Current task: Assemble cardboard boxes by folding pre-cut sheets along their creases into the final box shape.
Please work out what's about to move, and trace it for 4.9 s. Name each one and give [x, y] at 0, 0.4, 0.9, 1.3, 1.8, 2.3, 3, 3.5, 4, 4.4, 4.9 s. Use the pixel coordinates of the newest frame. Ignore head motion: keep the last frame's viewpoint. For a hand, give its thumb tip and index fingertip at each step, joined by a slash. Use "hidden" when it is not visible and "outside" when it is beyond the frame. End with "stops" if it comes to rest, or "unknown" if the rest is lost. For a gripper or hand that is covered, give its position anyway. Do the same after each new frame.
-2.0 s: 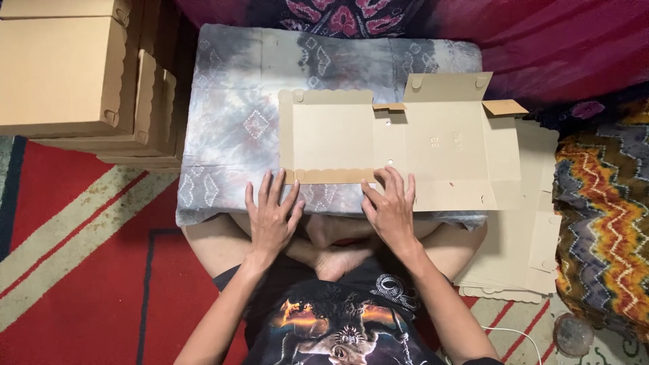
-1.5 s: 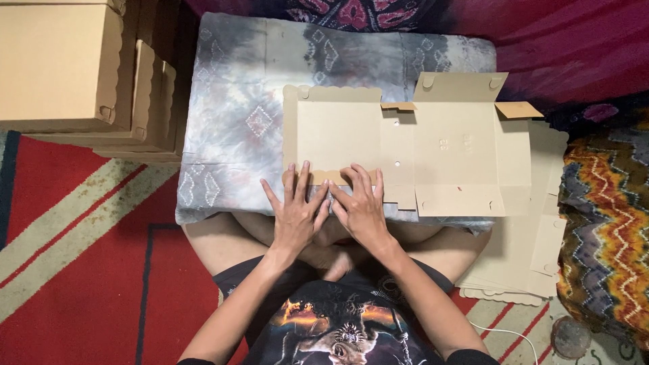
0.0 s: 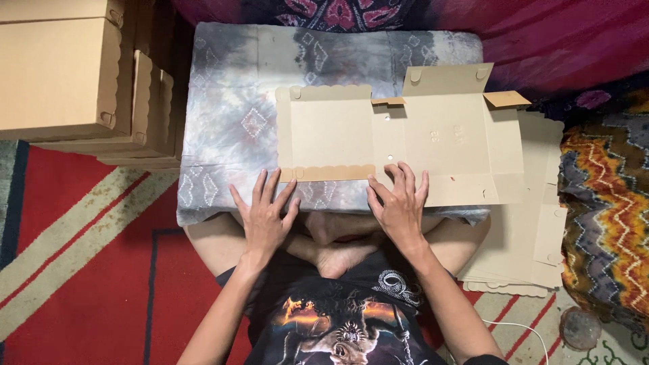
flat die-cut cardboard box blank: [400, 136] [398, 136] [396, 138] [394, 139] [394, 139] [398, 140] [394, 137] [387, 139] stops
left hand: [298, 199]/[296, 183] [294, 200]/[292, 185] [316, 201]/[314, 182] [325, 203]/[326, 183] [324, 203]/[322, 182] [322, 206]/[315, 183] [291, 203]/[282, 183] [279, 201]/[276, 185] [275, 200]/[273, 186] stops
right hand: [369, 189]/[369, 182] [367, 191]/[370, 183] [342, 192]/[343, 184] [328, 195]/[327, 187] [342, 195]/[341, 187] [363, 194]/[365, 187] [335, 195]/[338, 188] [293, 201]/[291, 189] [279, 202]/[276, 191] [284, 203]/[282, 191] [297, 201]/[296, 190]

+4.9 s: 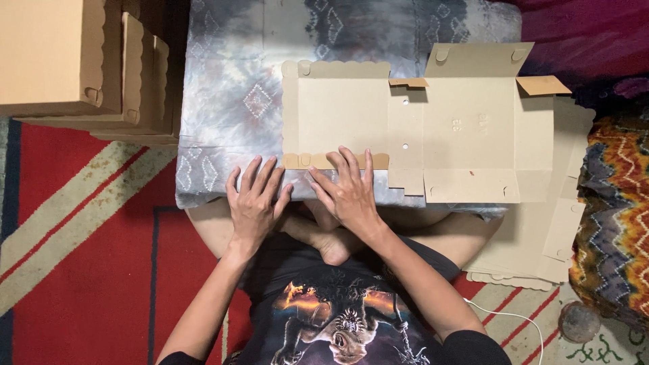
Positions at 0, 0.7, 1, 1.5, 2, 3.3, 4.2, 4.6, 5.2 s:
flat die-cut cardboard box blank: [416, 124] [416, 124] [416, 125] [419, 125] [420, 121] [383, 131] [388, 134] stops
left hand: [291, 185]/[283, 168] [290, 185]/[285, 170] [290, 185]/[284, 170] [294, 187]/[292, 165] [311, 179]/[294, 147] [307, 178]/[305, 159] [366, 208]/[370, 181] [365, 204]/[366, 179] [357, 208]/[356, 181]
right hand: [312, 185]/[311, 172] [360, 182]/[361, 175] [378, 183]/[381, 174] [394, 192]/[398, 173] [401, 173]/[404, 167] [385, 168]/[396, 149] [365, 197]/[370, 183] [372, 196]/[378, 182] [396, 195]/[405, 184]

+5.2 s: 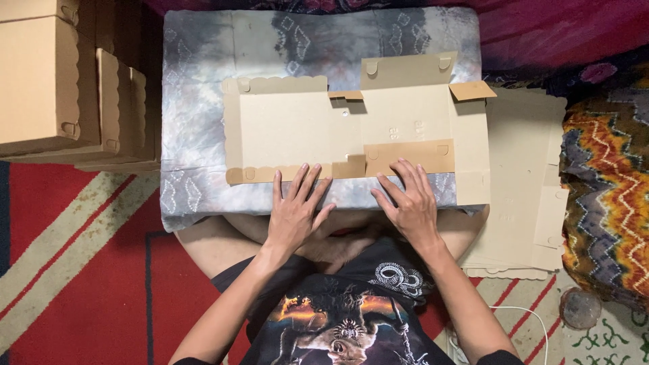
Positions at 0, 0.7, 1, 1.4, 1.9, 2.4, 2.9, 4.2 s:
left hand: [335, 205]/[331, 179] [329, 199]/[325, 171] [339, 198]/[331, 168] [338, 205]/[335, 177] [350, 210]/[342, 175] [344, 215]/[334, 184] [338, 216]/[331, 185] [334, 220]/[339, 185]
right hand: [372, 190]/[379, 178] [364, 187]/[370, 176] [355, 185]/[362, 174] [355, 186]/[360, 174] [339, 188]/[342, 177] [353, 196]/[355, 185] [368, 194]/[369, 184] [339, 200]/[340, 189]

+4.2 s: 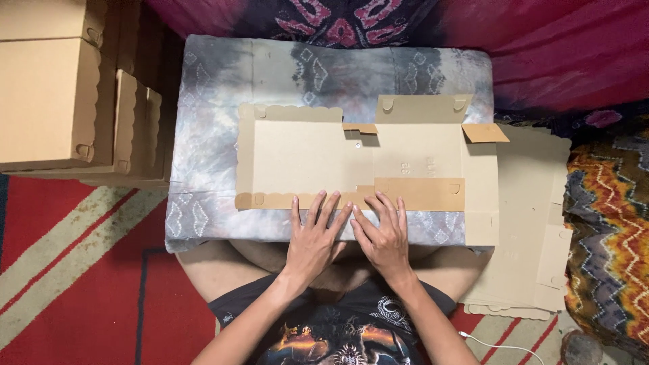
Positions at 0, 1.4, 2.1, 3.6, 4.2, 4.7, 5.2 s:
flat die-cut cardboard box blank: [367, 165] [367, 166] [367, 160] [343, 155] [342, 158] [341, 159] [337, 156]
left hand: [344, 241]/[352, 206] [352, 245]/[356, 208] [350, 233]/[342, 198] [329, 203]/[330, 198] [341, 231]/[343, 200] [342, 232]/[346, 204] [348, 232]/[350, 202]
right hand: [351, 222]/[352, 211] [353, 222]/[354, 212] [386, 214]/[388, 205] [335, 215]/[337, 199] [346, 225]/[350, 202] [340, 226]/[347, 204] [356, 220]/[361, 203]

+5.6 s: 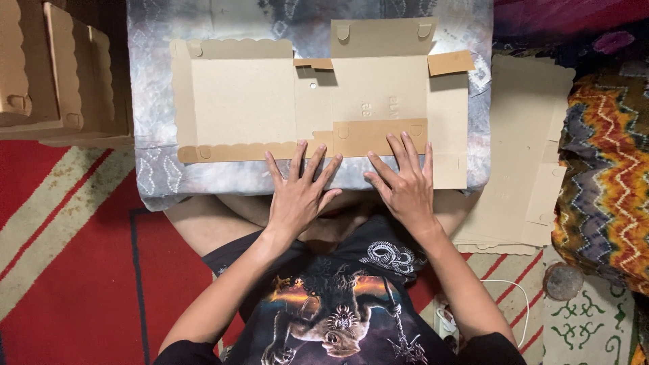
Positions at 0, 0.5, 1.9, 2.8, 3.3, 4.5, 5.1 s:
flat die-cut cardboard box blank: [322, 106] [322, 107] [290, 89] [291, 88] [289, 88] [295, 81] [294, 80]
left hand: [343, 191]/[342, 156] [342, 193]/[339, 157] [340, 180]/[332, 142] [328, 173]/[315, 141] [323, 164]/[321, 138] [301, 163]/[291, 136] [240, 157]/[225, 134]
right hand: [364, 174]/[370, 157] [399, 171]/[408, 156] [349, 162]/[358, 143] [364, 153]/[380, 140] [312, 156]/[320, 141] [393, 140]/[401, 132] [394, 138]/[400, 131]

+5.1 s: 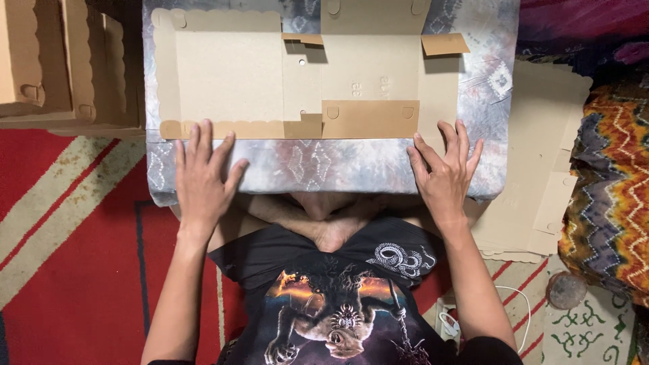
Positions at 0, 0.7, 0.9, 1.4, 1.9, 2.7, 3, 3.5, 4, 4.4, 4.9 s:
flat die-cut cardboard box blank: [308, 84] [308, 86] [307, 87] [307, 89] [309, 88] [312, 88] [312, 88] [308, 89] [310, 91] [310, 92] [311, 113]
left hand: [248, 161]/[233, 136] [306, 181]/[269, 139] [332, 184]/[298, 136] [343, 185]/[326, 139] [342, 185]/[327, 140] [327, 186]/[312, 140] [334, 191]/[321, 140] [350, 185]/[339, 139] [347, 187]/[338, 141] [345, 187]/[334, 142] [344, 212]/[333, 165]
right hand: [408, 149]/[414, 141] [382, 152]/[393, 146] [360, 156]/[371, 144] [326, 158]/[328, 144] [352, 161]/[361, 146] [400, 160]/[416, 147] [386, 157]/[402, 144] [340, 161]/[343, 148] [338, 166]/[346, 139] [353, 170]/[363, 142] [359, 191]/[367, 168]

